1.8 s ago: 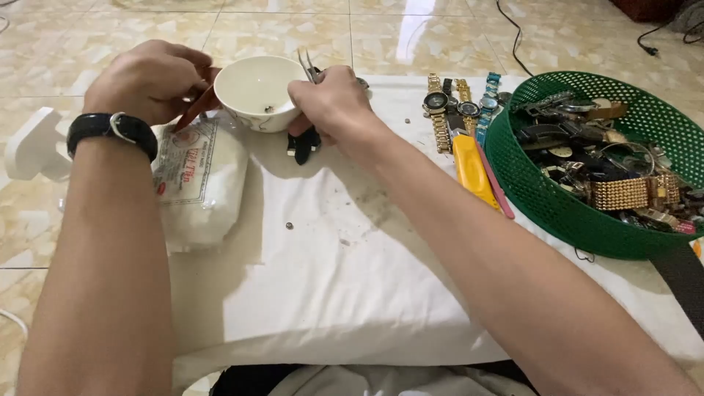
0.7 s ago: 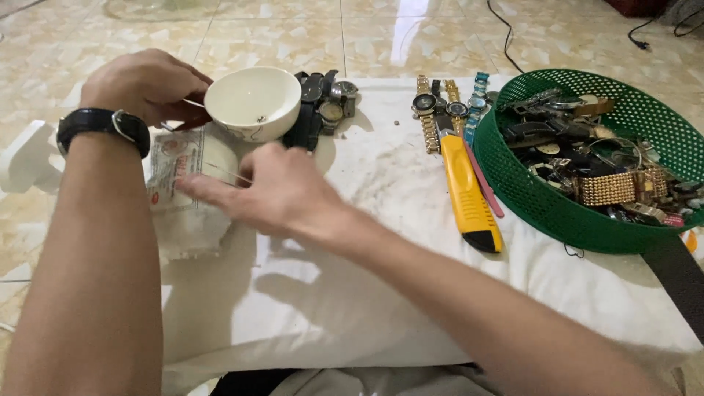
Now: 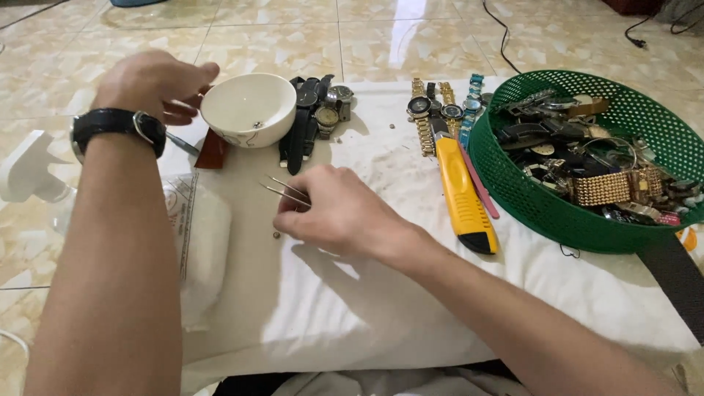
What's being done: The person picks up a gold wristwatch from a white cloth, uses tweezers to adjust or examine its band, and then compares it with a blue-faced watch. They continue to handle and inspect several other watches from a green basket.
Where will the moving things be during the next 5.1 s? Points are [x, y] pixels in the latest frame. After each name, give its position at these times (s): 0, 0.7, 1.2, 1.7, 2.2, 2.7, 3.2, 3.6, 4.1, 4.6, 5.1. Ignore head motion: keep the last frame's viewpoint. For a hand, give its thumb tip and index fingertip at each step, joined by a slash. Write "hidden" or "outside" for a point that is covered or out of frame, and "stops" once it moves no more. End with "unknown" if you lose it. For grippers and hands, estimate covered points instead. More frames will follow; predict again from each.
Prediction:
metal tweezers: [286, 191] [380, 135] [439, 99] [439, 109] [434, 113] [452, 104] [417, 98] [402, 120] [401, 124] [407, 131] [397, 137]
gold metal-band watch with dark face: [341, 96] [341, 96] [341, 96] [341, 96] [353, 106] [366, 117] [380, 128] [385, 151] [382, 152] [381, 153] [385, 148]
left hand: [209, 73]/[203, 104] [361, 103]/[370, 98] [386, 120]/[385, 121] [251, 92]/[253, 95] [345, 111]/[354, 100] [381, 115]/[385, 116] [392, 152]/[363, 138] [392, 190]/[372, 181] [382, 181]/[356, 167] [382, 179]/[357, 164] [383, 152]/[361, 138]
right hand: [286, 226]/[289, 228] [418, 154]/[425, 155] [427, 116]/[419, 122] [430, 118]/[427, 128] [424, 128]/[417, 125] [436, 119]/[425, 120] [426, 114]/[415, 126] [415, 126]/[412, 132] [411, 127]/[410, 137] [408, 137]/[409, 139] [388, 157]/[375, 130]

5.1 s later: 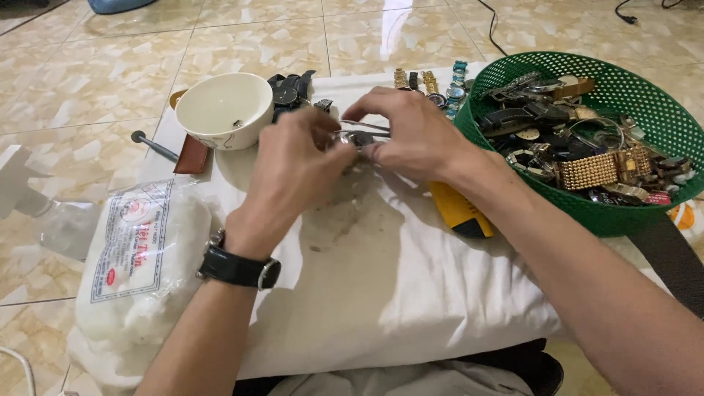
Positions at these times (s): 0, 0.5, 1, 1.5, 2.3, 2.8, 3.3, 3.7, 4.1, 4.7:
metal tweezers: [370, 128] [381, 72] [389, 87] [414, 81] [399, 81] [405, 82] [410, 87] [417, 88] [417, 87] [433, 81]
gold metal-band watch with dark face: [355, 140] [343, 82] [342, 94] [350, 112] [373, 129] [372, 129] [374, 120] [379, 106] [380, 108] [390, 88]
left hand: [355, 145]/[334, 132] [298, 63]/[295, 42] [291, 47]/[340, 36] [318, 59]/[345, 57] [344, 71]/[368, 69] [338, 77]/[378, 84] [330, 87]/[372, 82] [335, 84]/[376, 81] [337, 86]/[375, 81] [383, 108]/[387, 94]
right hand: [362, 149]/[347, 122] [366, 93]/[356, 92] [362, 107]/[372, 111] [388, 85]/[386, 95] [375, 96]/[378, 109] [377, 98]/[385, 105] [378, 86]/[382, 90] [393, 85]/[393, 88] [389, 79]/[391, 84] [403, 76]/[406, 75]

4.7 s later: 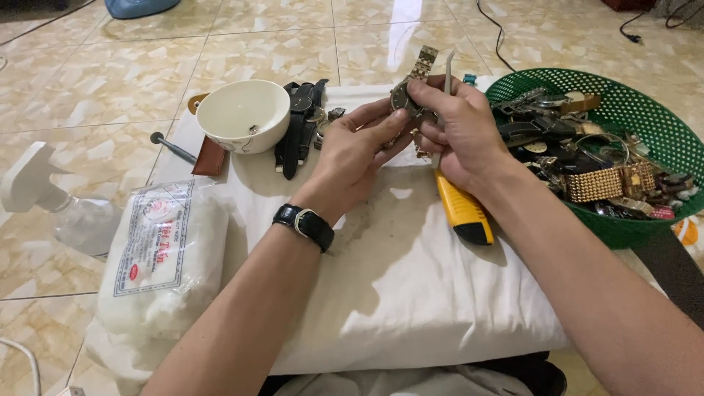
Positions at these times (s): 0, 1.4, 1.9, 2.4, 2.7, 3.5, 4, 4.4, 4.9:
metal tweezers: [447, 93] [447, 100] [448, 102] [446, 109] [446, 110] [447, 111] [445, 110] [441, 84] [437, 83]
gold metal-band watch with dark face: [405, 99] [420, 98] [418, 91] [421, 88] [418, 82] [413, 81] [399, 105] [403, 118] [402, 122]
left hand: [397, 118]/[400, 104] [420, 134]/[416, 107] [420, 122]/[413, 102] [412, 120]/[414, 98] [408, 114]/[409, 94] [403, 114]/[400, 96] [390, 97]/[409, 106] [409, 114]/[404, 112] [415, 137]/[404, 115]
right hand: [417, 87]/[420, 86] [436, 72]/[413, 76] [440, 60]/[426, 89] [435, 68]/[424, 92] [436, 62]/[424, 89] [440, 57]/[423, 85] [430, 74]/[426, 85] [415, 88]/[418, 90] [410, 86]/[410, 92]

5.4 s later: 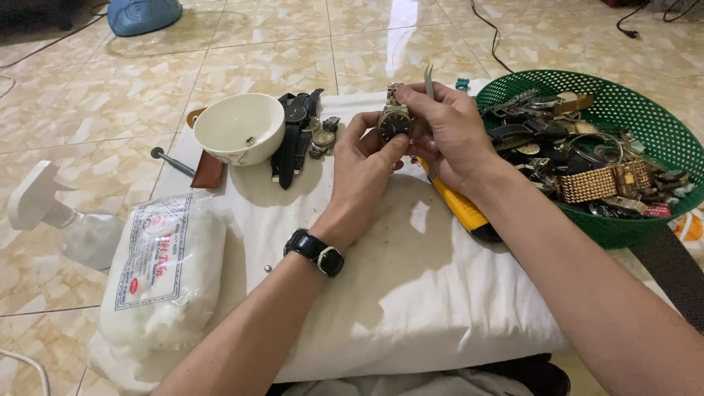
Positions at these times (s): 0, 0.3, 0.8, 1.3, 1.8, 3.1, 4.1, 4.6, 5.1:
metal tweezers: [429, 87] [430, 91] [432, 91] [432, 96] [433, 97] [432, 92] [427, 83] [414, 95] [415, 91]
gold metal-band watch with dark face: [395, 126] [393, 126] [395, 127] [392, 120] [393, 122] [396, 116] [414, 136] [382, 120] [381, 118]
left hand: [404, 141]/[395, 118] [402, 139]/[392, 117] [405, 140]/[396, 117] [400, 134]/[392, 116] [397, 144]/[385, 116] [404, 133]/[390, 106] [449, 123]/[457, 110] [427, 120]/[413, 108] [518, 146]/[521, 142]
right hand: [400, 91]/[402, 93] [399, 89]/[404, 88] [405, 98]/[407, 88] [410, 88]/[409, 93] [409, 87]/[409, 95] [405, 86]/[405, 92] [418, 96]/[420, 104] [387, 106]/[390, 109] [392, 106]/[393, 101]

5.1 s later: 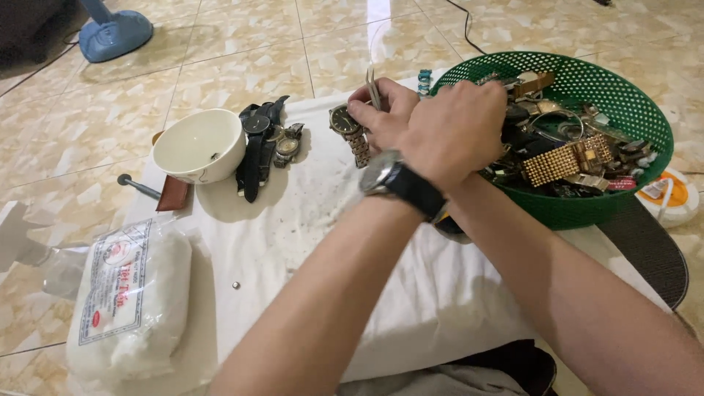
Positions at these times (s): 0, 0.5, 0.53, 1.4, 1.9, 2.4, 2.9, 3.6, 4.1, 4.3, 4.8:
metal tweezers: [374, 90] [373, 93] [373, 93] [373, 91] [376, 96] [384, 95] stops
left hand: [481, 134]/[484, 130] [501, 135]/[492, 127] [495, 129]/[491, 123] [532, 79]/[525, 78] [318, 73]/[328, 60] [300, 122]/[283, 101] [310, 123]/[304, 99] [323, 141]/[306, 102] stops
right hand: [353, 108]/[354, 102] [355, 105]/[354, 100] [354, 105]/[354, 101] [351, 104]/[354, 105] [352, 98]/[355, 100] [357, 97]/[358, 95] [360, 98]/[361, 94] stops

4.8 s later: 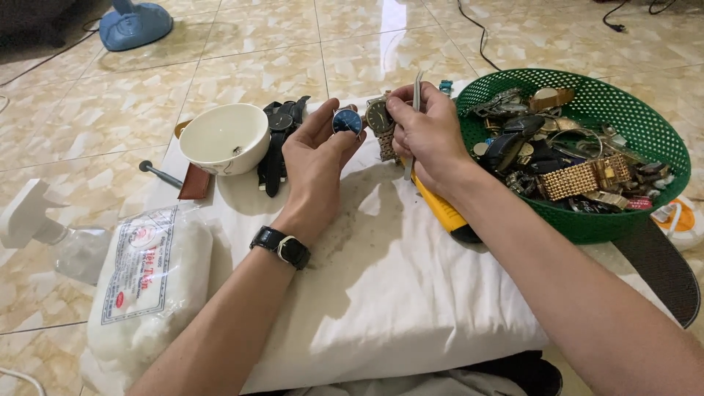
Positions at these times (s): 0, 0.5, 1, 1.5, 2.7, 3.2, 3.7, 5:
left hand: [350, 139]/[333, 100] [350, 138]/[334, 100] [349, 138]/[334, 102] [342, 152]/[333, 102] [357, 140]/[334, 98] [336, 118]/[333, 97] [346, 138]/[331, 104] [355, 130]/[338, 110]

